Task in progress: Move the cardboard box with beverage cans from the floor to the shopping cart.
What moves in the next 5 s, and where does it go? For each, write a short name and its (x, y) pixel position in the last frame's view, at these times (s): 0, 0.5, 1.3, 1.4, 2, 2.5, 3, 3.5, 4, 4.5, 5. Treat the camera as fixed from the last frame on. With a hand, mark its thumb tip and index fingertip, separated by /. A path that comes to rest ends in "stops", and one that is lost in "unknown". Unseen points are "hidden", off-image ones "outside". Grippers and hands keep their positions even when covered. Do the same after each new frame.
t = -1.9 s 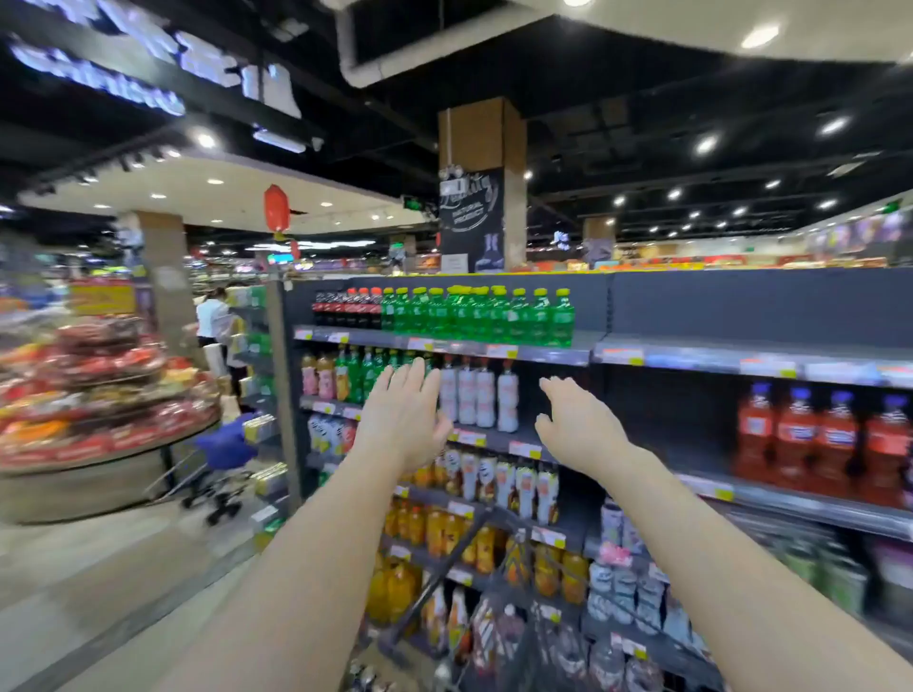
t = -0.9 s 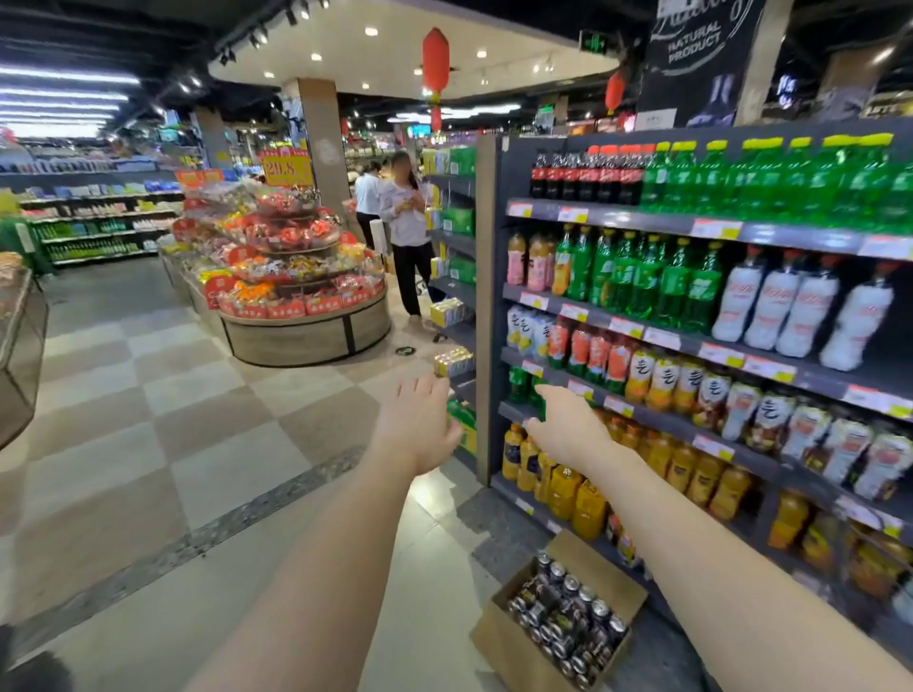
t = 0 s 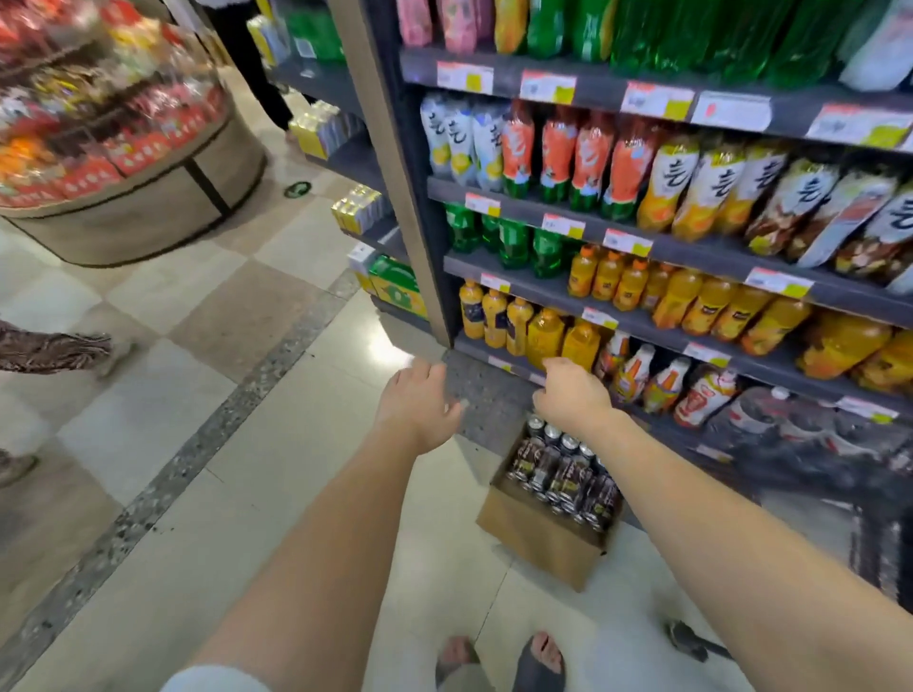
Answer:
open cardboard box of cans: (556, 492) (556, 492) (565, 477) (566, 479) (564, 482) (570, 466) (550, 481) (512, 648) outside outside hidden
left hand: (457, 397)/(440, 372) (511, 385)/(501, 369) (520, 456)/(517, 435) (520, 453)/(515, 432) (513, 444)/(518, 432) (503, 415)/(504, 396) (462, 421)/(468, 396) (407, 523)/(424, 486) outside outside outside
right hand: (537, 390)/(543, 371) (590, 421)/(599, 422) (615, 501)/(634, 500) (614, 503)/(627, 498) (624, 504)/(630, 492) (655, 494)/(662, 485) (667, 510)/(672, 487) outside/(698, 688) outside unknown

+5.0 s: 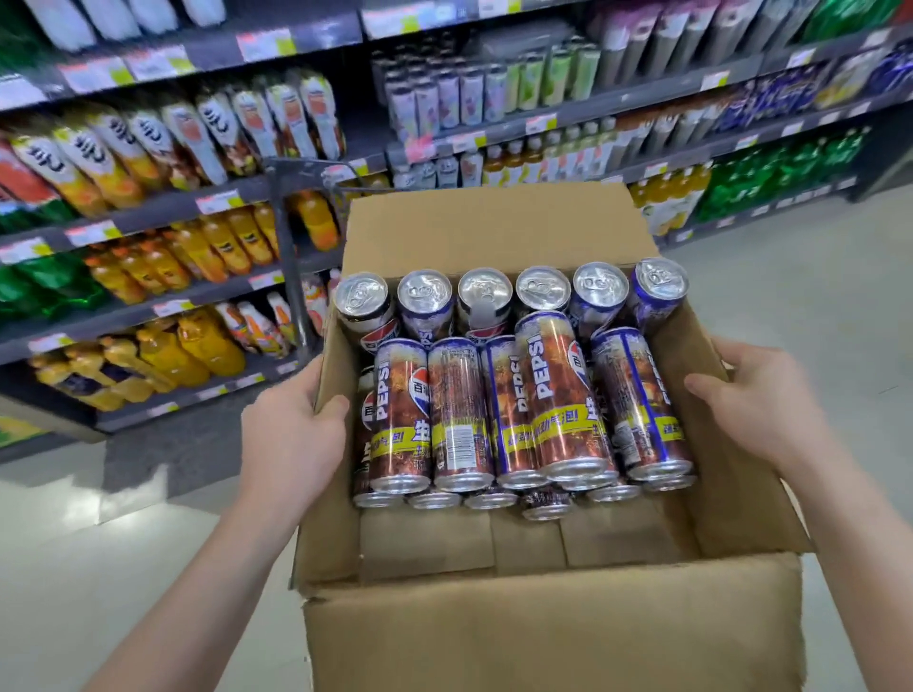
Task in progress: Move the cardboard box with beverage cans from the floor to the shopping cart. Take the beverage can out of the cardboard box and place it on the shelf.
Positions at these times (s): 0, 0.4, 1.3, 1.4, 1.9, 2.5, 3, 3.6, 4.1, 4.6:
open cardboard box of cans: (528, 435) (575, 293) (529, 196) (523, 199) (517, 237) (515, 281) (515, 297) (518, 284) stops
brown Pepsi can: (561, 395) (561, 395) (561, 395) (561, 395) (561, 395) (561, 395) (561, 395) (526, 336) (526, 335) (523, 311)
brown Pepsi can: (401, 415) (401, 415) (401, 415) (401, 415) (401, 415) (401, 415) (401, 415) (463, 395) (463, 401) (458, 363)
left hand: (339, 392)/(347, 345) (420, 268)/(412, 237) (424, 200)/(407, 186) (423, 203)/(404, 192) (434, 247)/(417, 240) (449, 293)/(435, 284) (450, 311)/(434, 307) (476, 291)/(450, 291) (481, 301)/(458, 304) (485, 255)/(459, 249)
right hand: (689, 377)/(668, 353) (702, 253)/(687, 232) (598, 165)/(590, 152) (590, 171)/(583, 159) (572, 211)/(565, 200) (564, 253)/(560, 245) (563, 267)/(561, 255) (499, 280)/(522, 277) (502, 281)/(518, 277) (506, 254)/(520, 247)

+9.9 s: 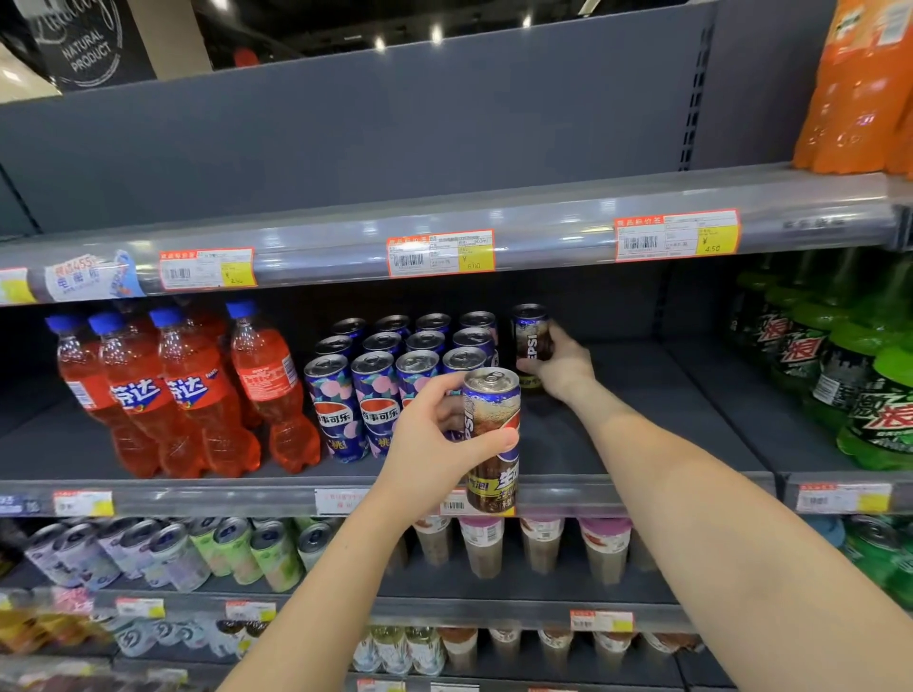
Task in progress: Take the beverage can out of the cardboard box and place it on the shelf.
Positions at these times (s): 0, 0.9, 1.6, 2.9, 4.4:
brown Pepsi can: (491, 439) (534, 414) (587, 374) (577, 345) (577, 345)
left hand: (508, 436)/(472, 375) (550, 409)/(519, 354) (565, 372)/(546, 333) (502, 411)/(486, 379) outside
right hand: (513, 365)/(539, 327) (568, 409)/(546, 376) (570, 387)/(594, 351) (555, 418)/(549, 401) outside

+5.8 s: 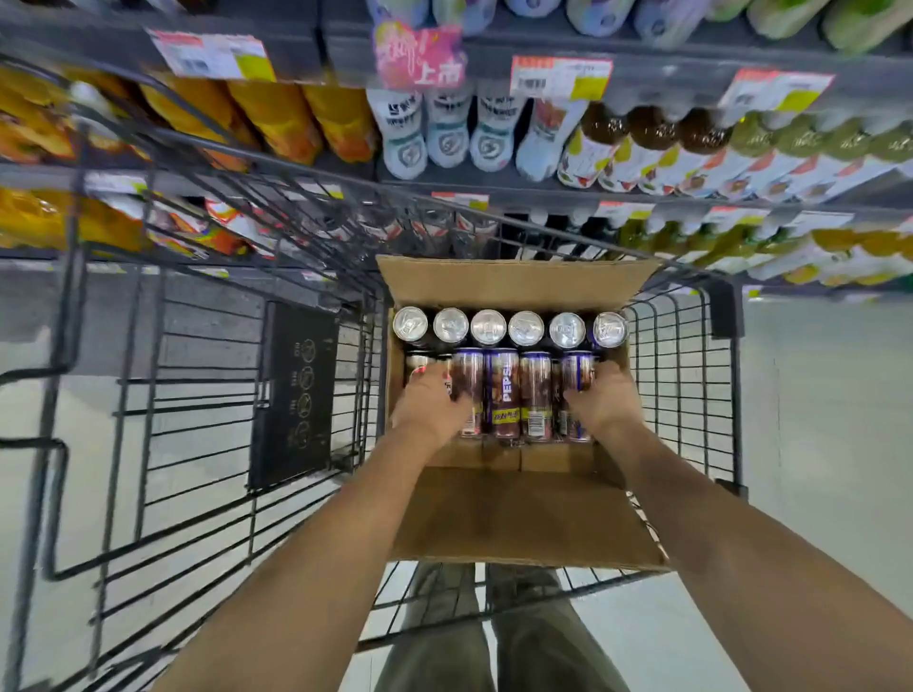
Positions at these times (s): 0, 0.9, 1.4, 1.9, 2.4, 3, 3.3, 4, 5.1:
brown Pepsi can: (578, 394) (574, 400) (587, 400) (859, 376) hidden hidden hidden hidden hidden
brown Pepsi can: (468, 391) (464, 399) (478, 386) (697, 339) hidden hidden hidden hidden hidden
left hand: (467, 392)/(449, 370) (482, 401)/(449, 381) (499, 397)/(459, 352) (745, 366)/(674, 241) unknown
right hand: (566, 392)/(596, 379) (554, 390)/(593, 376) (563, 395)/(599, 366) (822, 364)/outside unknown

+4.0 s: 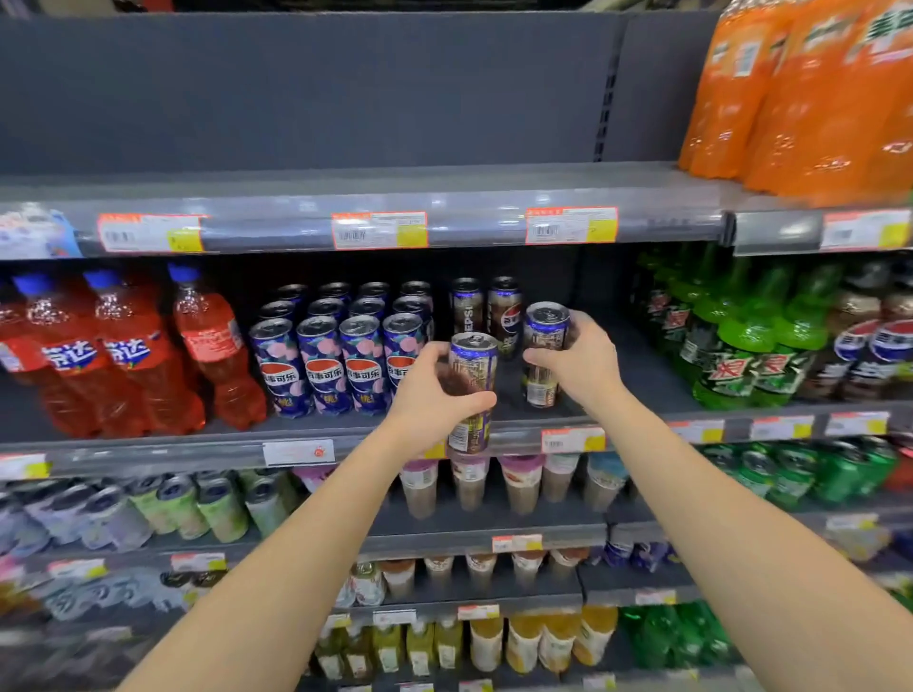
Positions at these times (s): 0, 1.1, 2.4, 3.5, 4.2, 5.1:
brown Pepsi can: (544, 354) (540, 316) (548, 315) (548, 315) (548, 315) hidden
brown Pepsi can: (471, 391) (507, 344) (592, 331) (581, 313) (583, 313) hidden
left hand: (492, 397)/(461, 352) (518, 352)/(490, 315) (551, 348)/(526, 318) (524, 352)/(505, 322) (526, 372)/(506, 344) outside
right hand: (523, 355)/(549, 320) (528, 319)/(545, 297) (574, 349)/(596, 306) (567, 331)/(584, 295) (566, 377)/(566, 353) outside

